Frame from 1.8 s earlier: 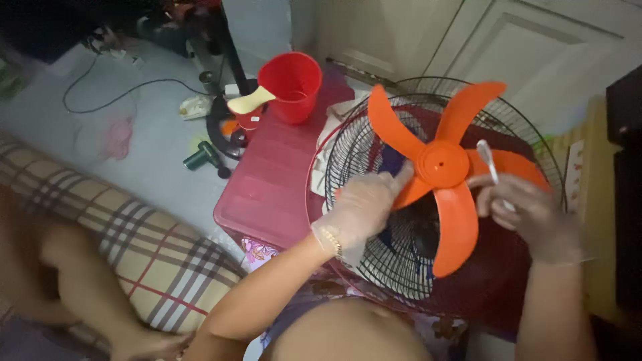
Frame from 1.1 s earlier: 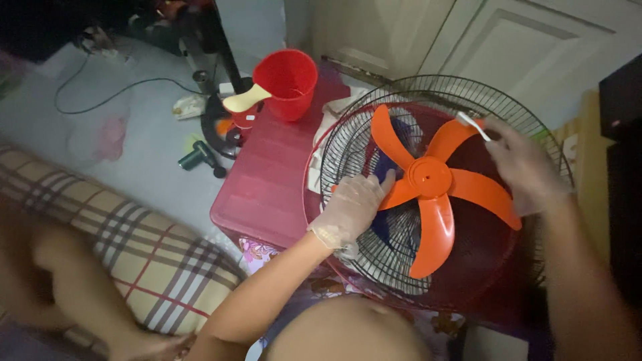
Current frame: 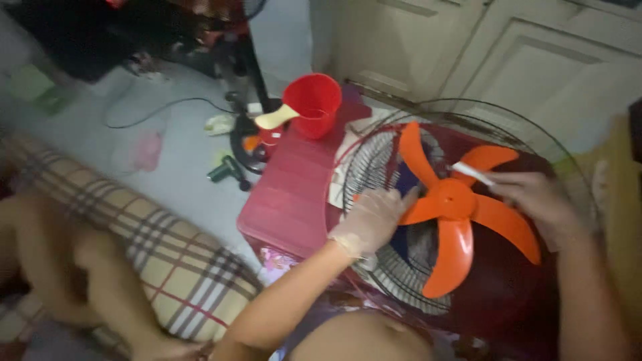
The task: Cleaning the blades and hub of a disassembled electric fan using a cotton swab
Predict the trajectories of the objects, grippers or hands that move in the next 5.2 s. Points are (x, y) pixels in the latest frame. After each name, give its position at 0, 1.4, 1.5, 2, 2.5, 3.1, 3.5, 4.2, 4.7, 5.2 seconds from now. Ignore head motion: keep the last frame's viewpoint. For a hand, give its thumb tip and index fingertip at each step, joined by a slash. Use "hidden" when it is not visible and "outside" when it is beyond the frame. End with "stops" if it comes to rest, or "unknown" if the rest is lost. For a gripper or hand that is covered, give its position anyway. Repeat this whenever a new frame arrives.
white toothbrush-like swab: (478, 176) (488, 162) (485, 165) (465, 187) (472, 170) (467, 172) (462, 181) (486, 164) (481, 171) (475, 171)
left hand: (398, 211)/(414, 185) (391, 217)/(402, 190) (389, 216)/(403, 190) (388, 215)/(403, 190) (386, 219)/(403, 192) (389, 218)/(404, 193) (388, 220)/(404, 193) (390, 215)/(398, 184) (385, 220)/(397, 185) (411, 232)/(391, 187)
right hand: (498, 192)/(489, 180) (500, 178)/(499, 169) (499, 177)/(498, 175) (479, 193)/(481, 199) (484, 179)/(493, 184) (478, 182)/(481, 188) (479, 189)/(477, 196) (497, 178)/(501, 184) (494, 183)/(495, 187) (490, 182)/(494, 190)

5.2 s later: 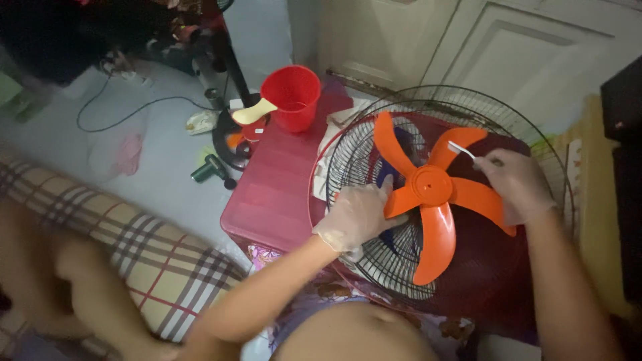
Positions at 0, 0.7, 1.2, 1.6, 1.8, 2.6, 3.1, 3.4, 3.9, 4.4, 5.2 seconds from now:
orange five-blade fan propeller: (430, 187) (431, 189) (431, 189) (434, 186) (434, 188) (415, 150) (413, 151) (416, 155) (423, 158) stops
white toothbrush-like swab: (465, 151) (461, 155) (454, 162) (454, 155) (475, 147) (471, 141) (447, 155) (472, 143) (487, 141) (478, 141) (451, 145)
left hand: (403, 216)/(382, 172) (391, 218)/(388, 182) (385, 223)/(393, 179) (408, 227)/(396, 180) (411, 224)/(391, 177) (405, 200)/(382, 156) (402, 207)/(381, 161) (399, 223)/(386, 168) (403, 229)/(393, 172) stops
right hand: (480, 162)/(485, 169) (475, 167)/(477, 170) (468, 171)/(470, 175) (472, 160)/(478, 168) (489, 156)/(498, 161) (481, 159)/(474, 140) (458, 168)/(455, 171) (478, 157)/(475, 167) (489, 152)/(484, 163) (486, 154)/(481, 168) (462, 160)/(459, 171)

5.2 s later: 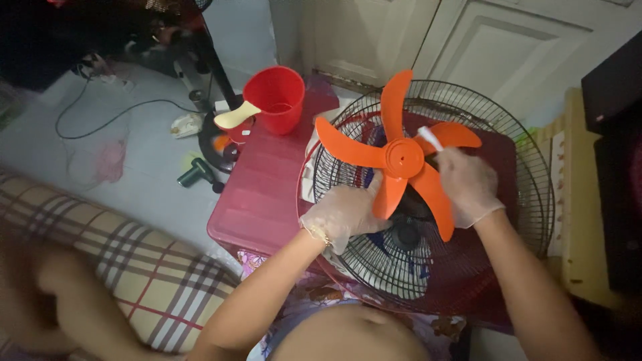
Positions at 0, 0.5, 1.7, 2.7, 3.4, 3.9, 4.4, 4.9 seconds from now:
orange five-blade fan propeller: (403, 158) (403, 158) (401, 155) (401, 154) (398, 155) (401, 156) (405, 146) (413, 154)
white toothbrush-like swab: (433, 141) (428, 148) (434, 146) (430, 141) (410, 155) (414, 151) (436, 159) (436, 174)
left hand: (386, 225)/(375, 173) (385, 227)/(374, 174) (386, 219)/(373, 170) (382, 219)/(371, 170) (380, 219)/(370, 171) (382, 222)/(372, 172) (369, 199)/(368, 152) (362, 199)/(378, 156)
right hand: (444, 157)/(442, 167) (438, 160)/(440, 173) (447, 157)/(442, 157) (450, 157)/(434, 134) (436, 166)/(406, 146) (445, 164)/(416, 141) (455, 164)/(448, 156) (443, 162)/(456, 174)

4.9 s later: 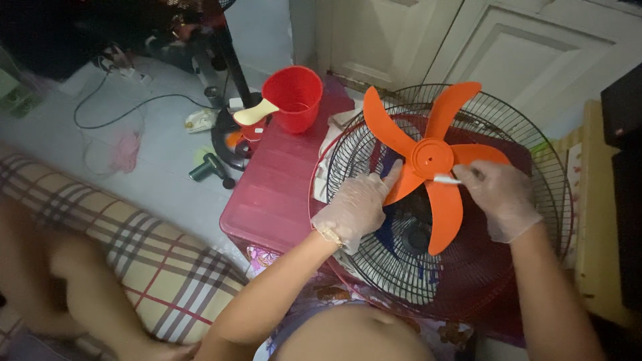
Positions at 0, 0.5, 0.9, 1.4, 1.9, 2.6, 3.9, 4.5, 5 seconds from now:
orange five-blade fan propeller: (431, 159) (430, 155) (433, 157) (424, 144) (422, 145) (421, 146) (417, 142) (435, 154) (424, 159)
white toothbrush-like swab: (451, 180) (449, 174) (453, 179) (444, 171) (442, 173) (445, 192) (458, 215) (466, 178) (470, 175)
left hand: (377, 202)/(396, 160) (375, 192)/(392, 151) (388, 193)/(394, 155) (390, 191)/(396, 162) (390, 195)/(398, 168) (388, 196)/(395, 171) (393, 195)/(394, 170) (403, 222)/(416, 191) (385, 190)/(391, 149)
right hand: (459, 169)/(472, 182) (457, 179)/(459, 176) (458, 178)/(474, 185) (452, 173)/(458, 165) (449, 173)/(454, 172) (451, 193)/(469, 193) (461, 204)/(474, 201) (478, 168)/(483, 167) (476, 166)/(484, 162)

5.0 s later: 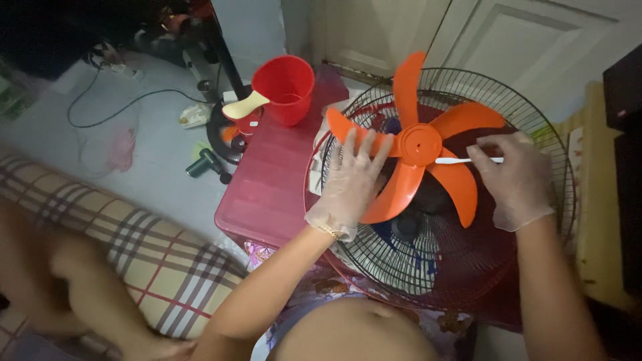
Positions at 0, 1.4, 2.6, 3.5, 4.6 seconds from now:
orange five-blade fan propeller: (419, 145) (409, 147) (403, 135) (406, 135) (401, 136)
white toothbrush-like swab: (466, 160) (434, 180) (453, 177) (463, 178) (458, 197)
left hand: (380, 178)/(385, 136) (399, 175)/(373, 140) (391, 170)/(371, 134) (393, 170)/(373, 134) (388, 175)/(372, 140)
right hand: (473, 151)/(481, 146) (447, 184)/(449, 181) (472, 165)/(458, 168) (485, 161)/(470, 167) (462, 174)/(462, 184)

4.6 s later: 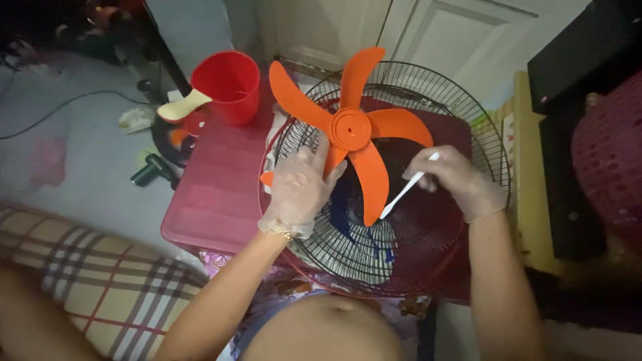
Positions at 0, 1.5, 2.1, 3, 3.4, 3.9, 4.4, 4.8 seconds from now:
white toothbrush-like swab: (409, 186) (404, 160) (399, 175) (401, 166) (400, 179) (400, 177) (398, 179) (392, 184)
left hand: (341, 169)/(322, 136) (345, 162)/(321, 129) (344, 167)/(323, 134) (344, 168)/(322, 134) (345, 169)/(323, 135) (343, 167)/(321, 132) (345, 168)/(324, 135) (342, 161)/(316, 125)
right hand: (411, 163)/(412, 173) (415, 154)/(403, 154) (404, 164)/(398, 169) (410, 155)/(401, 161) (405, 166)/(399, 175) (408, 165)/(402, 169) (405, 168)/(399, 174) (396, 173)/(390, 183)

